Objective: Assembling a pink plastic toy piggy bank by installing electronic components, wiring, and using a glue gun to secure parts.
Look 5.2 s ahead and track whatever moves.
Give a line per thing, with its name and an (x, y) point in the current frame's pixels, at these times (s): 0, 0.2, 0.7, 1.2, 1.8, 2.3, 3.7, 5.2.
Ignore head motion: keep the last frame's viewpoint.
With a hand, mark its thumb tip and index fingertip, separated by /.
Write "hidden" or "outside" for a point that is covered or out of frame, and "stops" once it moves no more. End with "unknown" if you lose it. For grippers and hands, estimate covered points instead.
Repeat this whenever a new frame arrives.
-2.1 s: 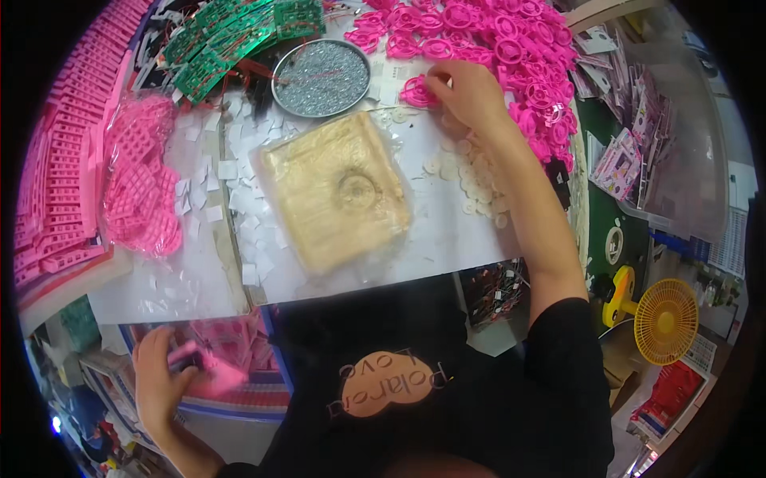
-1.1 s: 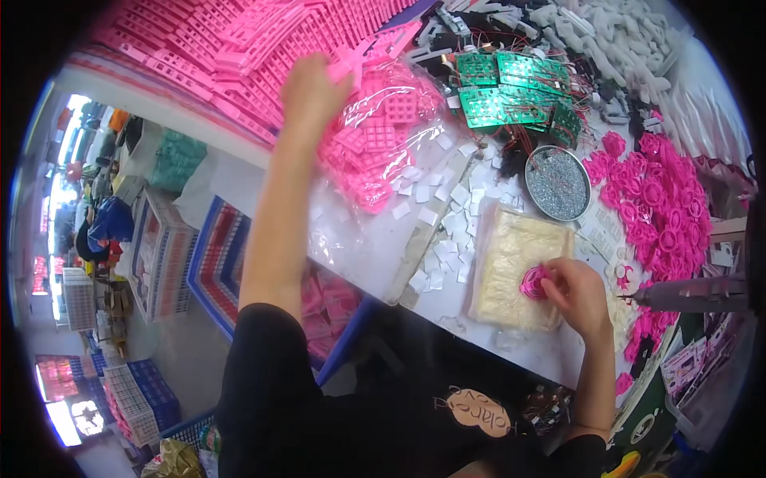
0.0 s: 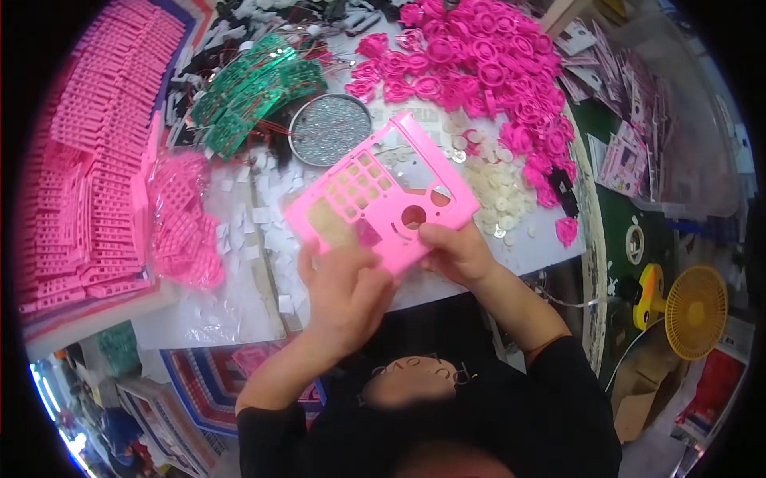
pink piggy bank front panel: (383, 200) (425, 245) (352, 242) (400, 241) (366, 230) (366, 220) (344, 217) (353, 224)
Hello Kitty printed card: (622, 161) (622, 161) (620, 166) (643, 143) (362, 229) (354, 231) (343, 231) hidden
left hand: (383, 282)/(386, 275) (363, 265)/(328, 198) (310, 257)/(282, 210) (358, 254)/(378, 235) (293, 227)/(323, 222) (349, 244)/(287, 194) (284, 244)/(313, 244) (327, 288)/(336, 255)
right hand: (419, 230)/(400, 193) (443, 256)/(417, 232) (619, 162)/(621, 135) (638, 164)/(634, 153) (401, 228)/(391, 188) (393, 233)/(385, 181) (400, 265)/(384, 220) (423, 251)/(382, 204)

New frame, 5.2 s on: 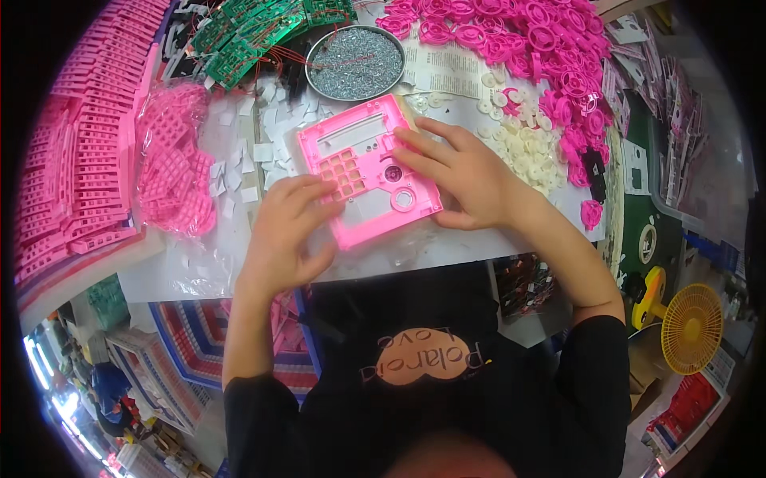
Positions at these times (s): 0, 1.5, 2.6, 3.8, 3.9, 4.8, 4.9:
gray electric screwdriver: hidden hidden (610, 33) (525, 128) (510, 130) (581, 81) (571, 79)
left hand: (328, 242)/(341, 205) (378, 215)/(376, 189) (363, 69)/(353, 72) (392, 198)/(390, 182) (392, 198)/(388, 188) (174, 151)/(162, 140) (172, 157)/(162, 146)
right hand: (439, 209)/(400, 151) (400, 168)/(397, 159) (604, 21)/outside (407, 155)/(408, 119) (392, 161)/(398, 132) (521, 89)/(500, 50) (507, 96)/(489, 56)

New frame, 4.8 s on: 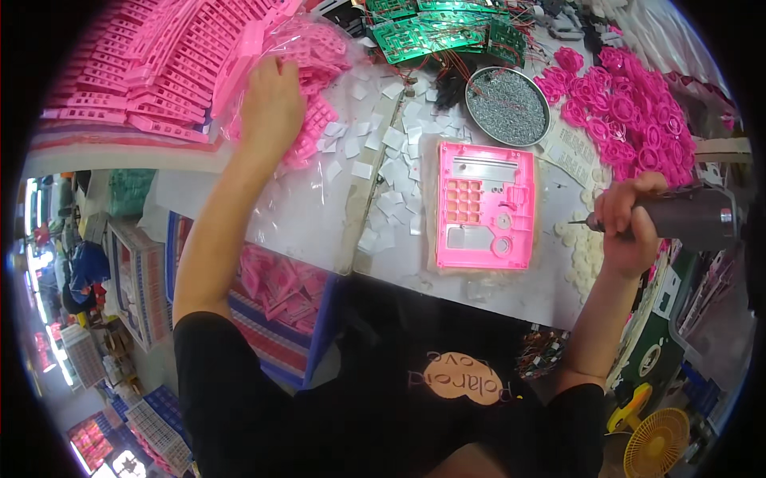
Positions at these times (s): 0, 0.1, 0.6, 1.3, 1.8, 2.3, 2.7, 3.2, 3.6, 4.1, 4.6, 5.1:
gray electric screwdriver: (673, 219) (668, 215) (700, 169) stops
pink keypad button sheet: hidden hidden (454, 253) (461, 209) hidden hidden hidden hidden hidden (473, 201) stops
brown-backed circuit board with wires: hidden hidden hidden hidden hidden hidden (496, 35) (563, 109) (454, 177) (422, 172) (441, 194) (471, 255)
left hand: (297, 85)/(291, 68) (290, 90)/(286, 74) (417, 260)/(440, 265) (394, 249)/(405, 231) (378, 146)/(374, 129) (417, 27)/(383, 31) (520, 16)/(500, 9) (516, 152)/(533, 143) (445, 198)/(450, 161) (415, 179)/(443, 163) (424, 200)/(435, 178) (465, 266)/(479, 249)
right hand: (640, 211)/(638, 174) (630, 212)/(630, 174) (504, 270)/(543, 231) (454, 195)/(453, 184) (454, 258)/(455, 195) (444, 279)/(450, 208) (443, 276)/(445, 210) (576, 121)/(542, 89) (501, 186)/(472, 160) (510, 176)/(472, 174) (556, 199)/(532, 196) (587, 315)/(614, 284)

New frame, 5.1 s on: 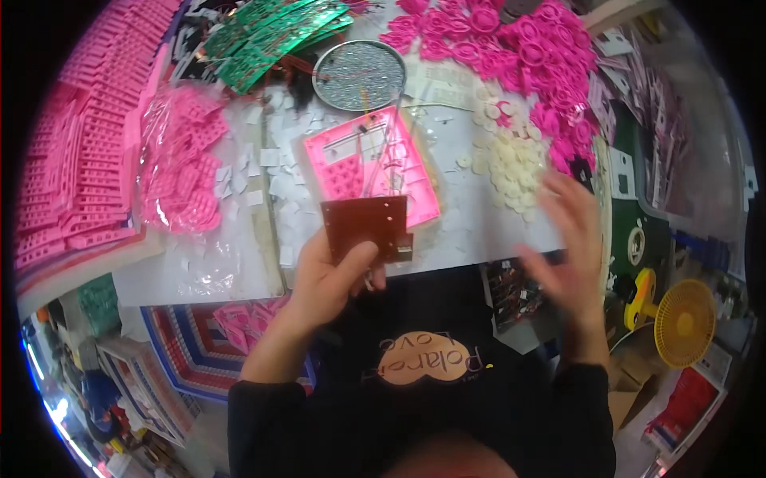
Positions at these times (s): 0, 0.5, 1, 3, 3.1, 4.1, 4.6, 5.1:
gray electric screwdriver: (576, 29) (576, 29) (576, 29) (535, 118) (535, 117) (506, 47) (474, 53) (461, 83)
brown-backed circuit board with wires: (366, 229) (383, 243) (360, 179) stops
left hand: (366, 242)/(379, 220) (392, 280)/(397, 251) (358, 272)/(348, 241) (388, 191)/(389, 184) (388, 192)/(389, 185) (369, 58)/(358, 62) (365, 52)/(358, 57) (362, 208)/(354, 198)
right hand: (527, 234)/(536, 191) (397, 228)/(383, 213) (360, 164)/(358, 149) (479, 134)/(437, 90) (479, 135)/(438, 91) (411, 83)/(409, 47) (376, 96)/(373, 62) (357, 120)/(364, 99)

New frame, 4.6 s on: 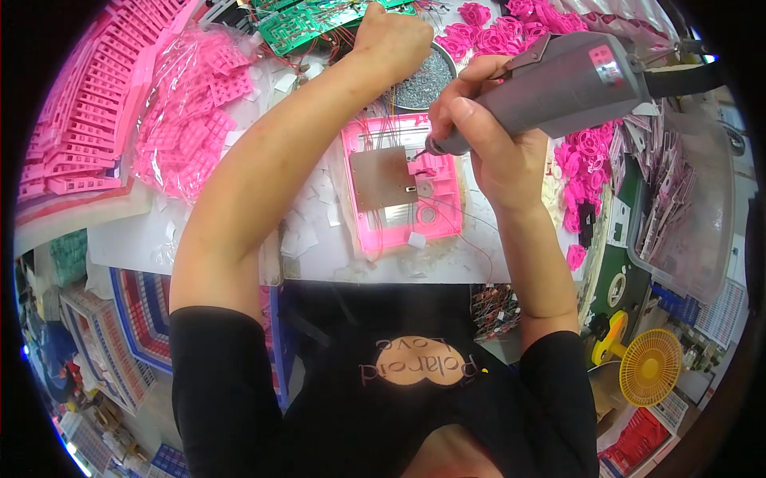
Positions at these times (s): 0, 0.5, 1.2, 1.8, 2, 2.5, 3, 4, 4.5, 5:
gray electric screwdriver: (551, 93) (527, 116) (560, 141) (576, 190) (568, 168) (522, 191) (500, 174) (539, 212) (494, 115) (517, 124)
left hand: (413, 47)/(403, 50) (384, 210)/(378, 197) (382, 209)/(380, 206) (403, 204)/(403, 196) (387, 69)/(385, 56) (391, 78)/(385, 82) (404, 59)/(391, 59) (372, 221)/(368, 210) (381, 235)/(377, 206) (367, 190)/(350, 173)
right hand: (453, 105)/(458, 68) (419, 121)/(434, 102) (443, 144)/(461, 108) (490, 206)/(504, 159) (474, 180)/(486, 141) (397, 202)/(420, 173) (382, 196)/(403, 174) (417, 228)/(441, 177) (352, 139)/(374, 119) (368, 144)/(381, 113)

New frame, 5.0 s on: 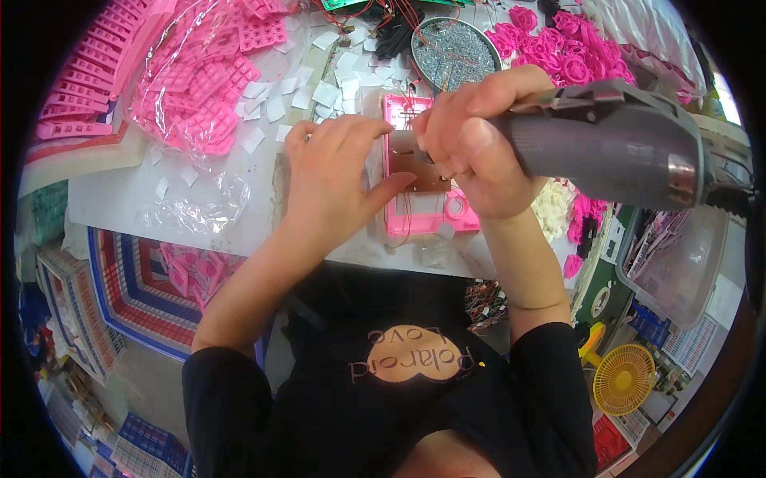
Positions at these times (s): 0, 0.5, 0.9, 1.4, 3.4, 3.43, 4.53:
gray electric screwdriver: (580, 143) (623, 193) (609, 200) (553, 122) hidden hidden hidden
left hand: (399, 171)/(387, 150) (394, 177)/(387, 175) (397, 179)/(399, 172) (406, 220)/(405, 189) (411, 200)/(412, 197) (411, 199)/(413, 196) (408, 205)/(411, 202)
right hand: (454, 126)/(471, 98) (549, 173)/(551, 131) (514, 181)/(528, 134) (421, 114)/(446, 95) (440, 197)/(437, 190) stops

